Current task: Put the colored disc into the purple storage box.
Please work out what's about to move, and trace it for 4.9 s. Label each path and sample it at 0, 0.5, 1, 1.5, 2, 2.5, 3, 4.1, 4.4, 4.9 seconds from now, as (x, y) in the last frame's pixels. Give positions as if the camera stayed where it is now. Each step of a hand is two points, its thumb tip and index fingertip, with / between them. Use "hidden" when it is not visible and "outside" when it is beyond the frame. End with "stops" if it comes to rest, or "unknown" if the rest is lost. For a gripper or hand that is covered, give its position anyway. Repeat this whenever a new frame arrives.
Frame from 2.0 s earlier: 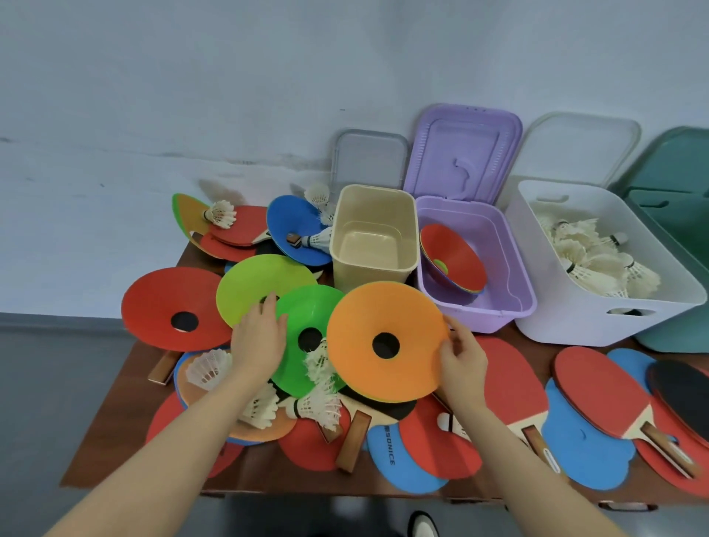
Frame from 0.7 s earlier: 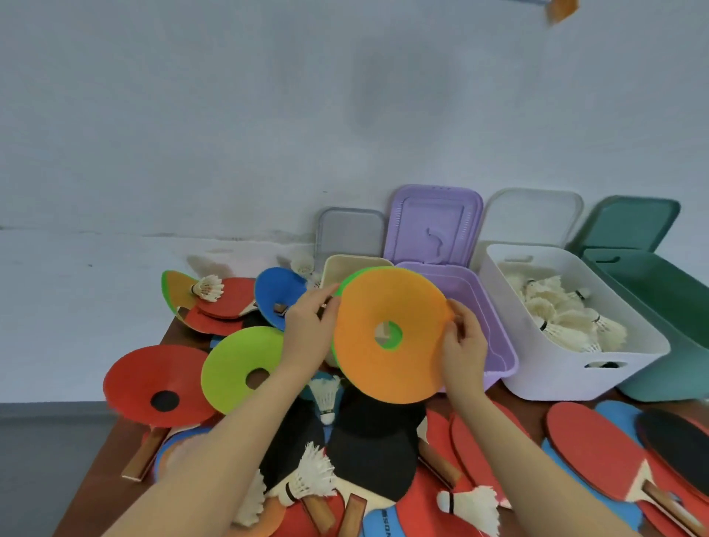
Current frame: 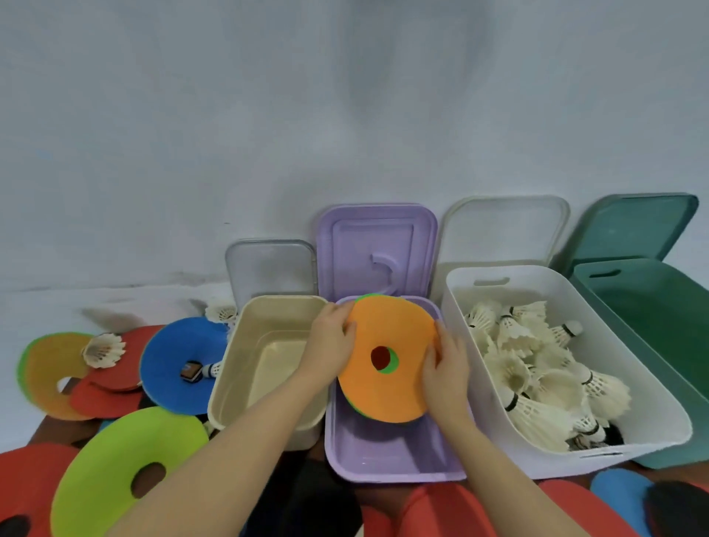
bright orange disc cone: (388, 358) (379, 364) (374, 381) stops
lime green disc cone: (131, 474) (131, 474) (131, 474) (131, 474) (152, 472) (127, 485) (53, 485) (179, 385) (315, 351) (383, 362)
red disc cone: (28, 494) (28, 494) (28, 494) (28, 494) (14, 500) (30, 497) (58, 491) hidden hidden (381, 399)
left hand: (352, 320)/(360, 298) (340, 346)/(336, 333) (159, 402)/(173, 366) outside outside outside outside (100, 388)/(107, 343) (255, 343)/(264, 304) (348, 351)/(341, 318)
right hand: (431, 345)/(436, 321) (404, 366)/(407, 348) (258, 406)/(256, 386) (125, 509)/(169, 459) (174, 488)/(203, 445) (168, 479)/(166, 466) (104, 470)/(99, 457) (220, 392)/(221, 357) (360, 356)/(358, 329) (417, 366)/(428, 343)

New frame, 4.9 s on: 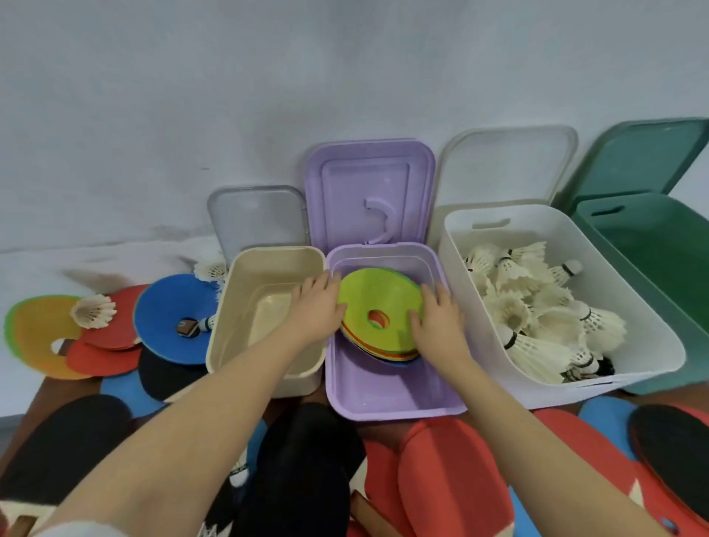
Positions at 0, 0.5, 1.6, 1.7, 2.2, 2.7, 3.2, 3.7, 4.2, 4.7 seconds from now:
red disc cone: (379, 345) (372, 360) hidden hidden hidden hidden hidden hidden hidden hidden
white feather shuttlecock: outside outside outside outside (318, 451) (498, 275) (511, 227) (496, 242) hidden hidden
white shuttlecock with black band: hidden outside outside outside (431, 514) (598, 292) (546, 221) hidden hidden hidden
left hand: (344, 301)/(336, 268) (319, 354)/(321, 317) outside/(203, 509) outside/(204, 507) (330, 485)/(309, 406) (514, 285)/(496, 234) (509, 231)/(499, 196) (493, 241)/(478, 212) (452, 267)/(417, 234) (200, 357)/(196, 322)
right hand: (415, 313)/(425, 289) (409, 367)/(404, 346) outside outside (421, 500)/(416, 466) (578, 295)/(573, 278) (541, 222)/(536, 212) (520, 239)/(513, 219) (498, 266)/(484, 246) (285, 344)/(284, 328)

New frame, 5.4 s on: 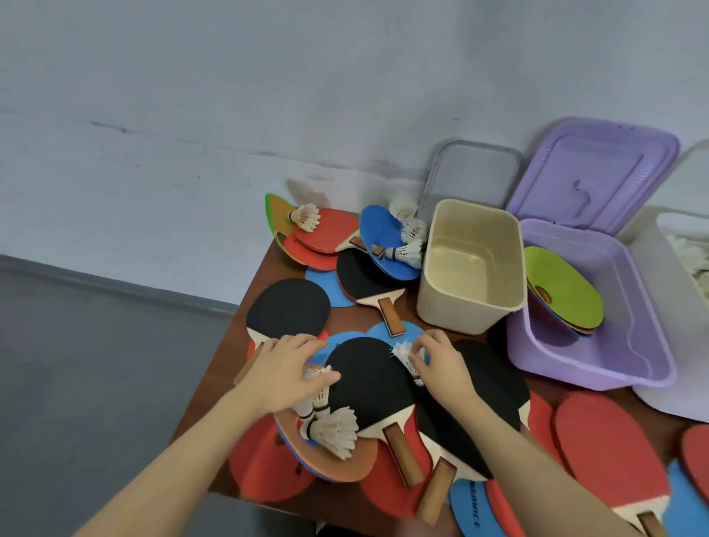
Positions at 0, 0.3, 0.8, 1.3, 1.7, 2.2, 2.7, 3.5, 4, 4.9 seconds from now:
white mesh shuttlecock: (307, 390) (304, 390) (335, 321) (519, 268) outside outside hidden hidden hidden hidden
white feather shuttlecock: (409, 359) (409, 355) (425, 320) (581, 297) outside outside hidden hidden hidden hidden
frayed cream shuttlecock: (321, 390) (321, 390) (321, 390) (321, 390) (321, 390) (321, 390) (321, 390) (321, 390) (321, 390) (321, 361)
cream feather shuttlecock: (331, 431) (331, 431) (331, 431) (331, 431) (331, 431) (331, 431) (331, 431) (331, 431) (331, 431) (347, 416)
left hand: (339, 373)/(330, 339) (321, 392)/(315, 345) (351, 316)/(347, 279) (528, 268)/(519, 236) outside outside outside/(703, 257) (552, 273)/(527, 250) (358, 313)/(360, 295) (318, 358)/(319, 354)
right hand: (410, 354)/(410, 351) (414, 355)/(413, 355) (432, 324)/(434, 324) (592, 300)/(599, 304) outside outside outside (633, 282)/(609, 270) (429, 328)/(424, 312) (347, 418)/(350, 395)

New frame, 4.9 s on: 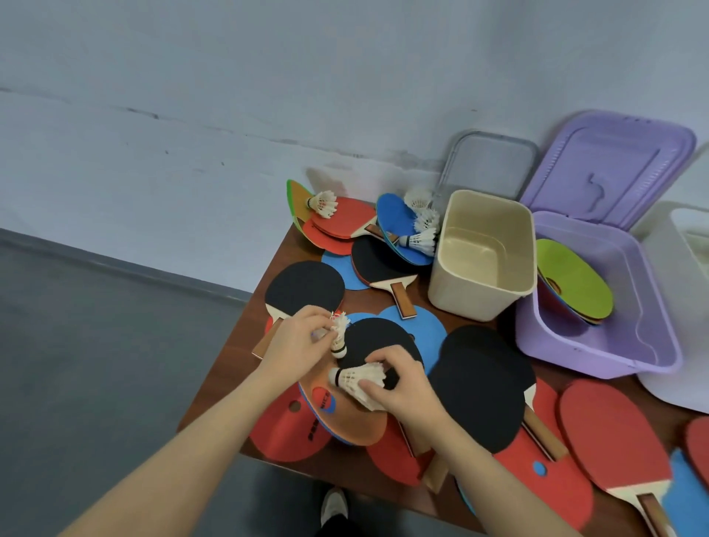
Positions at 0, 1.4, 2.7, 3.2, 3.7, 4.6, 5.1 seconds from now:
frayed cream shuttlecock: (337, 333) outside outside hidden hidden hidden hidden
cream feather shuttlecock: (360, 383) outside outside hidden hidden hidden hidden
peach disc cone nested on a blue one: (341, 405) (341, 405) (341, 405) (341, 405) (341, 405) (322, 394) (296, 379)
left hand: (334, 329)/(336, 326) outside outside (696, 249)/(655, 231) (454, 284)/(453, 256) (290, 360)/(299, 337) (257, 337)/(264, 309)
right hand: (361, 383)/(364, 363) outside outside outside/(704, 251) (528, 301)/(517, 290) (349, 392)/(354, 356) (350, 374)/(358, 344)

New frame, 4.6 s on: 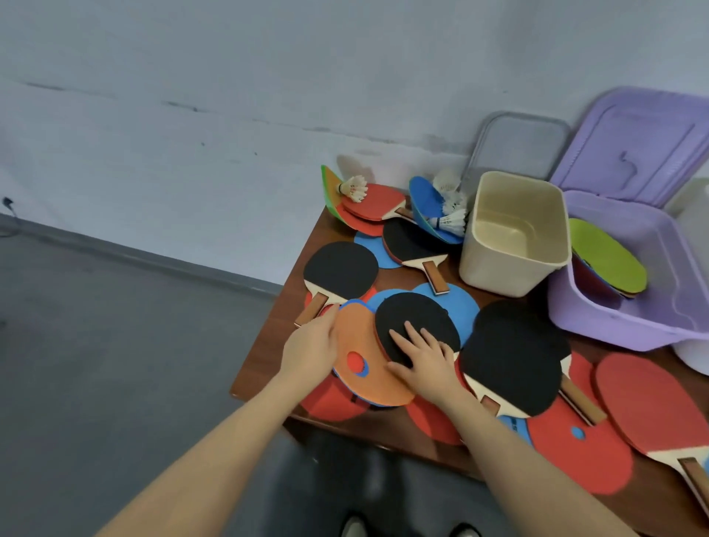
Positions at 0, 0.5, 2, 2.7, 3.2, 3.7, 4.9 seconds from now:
peach disc cone nested on a blue one: (368, 354) (347, 336) (477, 203) (475, 206) (452, 233) (386, 283) (369, 284)
blue disc cone: (433, 209) (433, 209) (421, 191) (421, 208) (394, 249) (343, 271) (365, 291)
left hand: (336, 323)/(343, 304) (308, 299)/(313, 275) (422, 190)/(414, 173) (415, 179)/(424, 171) (388, 202)/(396, 192) (344, 247)/(346, 236) (335, 265)/(333, 236)
right hand: (388, 359)/(390, 327) (390, 341)/(395, 315) (532, 194)/(537, 174) (530, 194)/(536, 173) (506, 217)/(509, 194) (433, 266)/(434, 249) (420, 279)/(424, 259)

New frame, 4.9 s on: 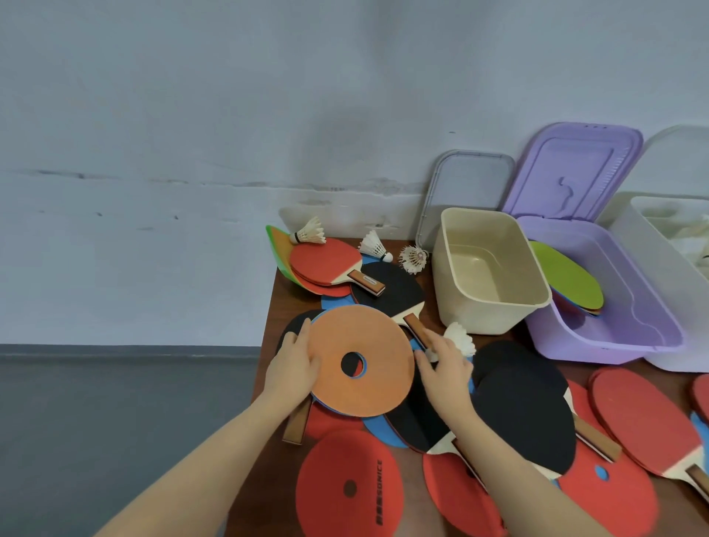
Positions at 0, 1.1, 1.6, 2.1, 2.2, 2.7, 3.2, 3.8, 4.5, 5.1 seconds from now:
peach disc cone nested on a blue one: (359, 361) (525, 274) (585, 266) (568, 272) (568, 272) (568, 272) (568, 272) hidden hidden hidden
yellow-orange disc cone nested on a green one: (281, 255) (281, 255) (281, 255) (281, 255) (281, 255) (281, 255) (281, 255) (285, 264) (277, 295) (262, 286)
cream feather shuttlecock: (309, 233) (309, 233) (309, 233) (309, 233) (309, 233) (309, 233) (309, 233) (309, 233) (309, 233) (289, 254)
left hand: (317, 350)/(305, 314) (484, 261)/(477, 220) (565, 251)/(555, 233) (558, 245)/(549, 226) (566, 244)/(539, 230) (419, 251)/(406, 228) (295, 256)/(267, 235) (262, 255)/(256, 230) (240, 280)/(238, 258) (226, 251)/(227, 238)
right hand: (418, 349)/(416, 323) (593, 277)/(586, 251) (637, 268)/(645, 240) (608, 267)/(599, 252) (604, 266)/(590, 250) (485, 253)/(475, 236) (332, 265)/(327, 250) (296, 270)/(287, 256) (312, 280)/(307, 267) (285, 252)/(280, 230)

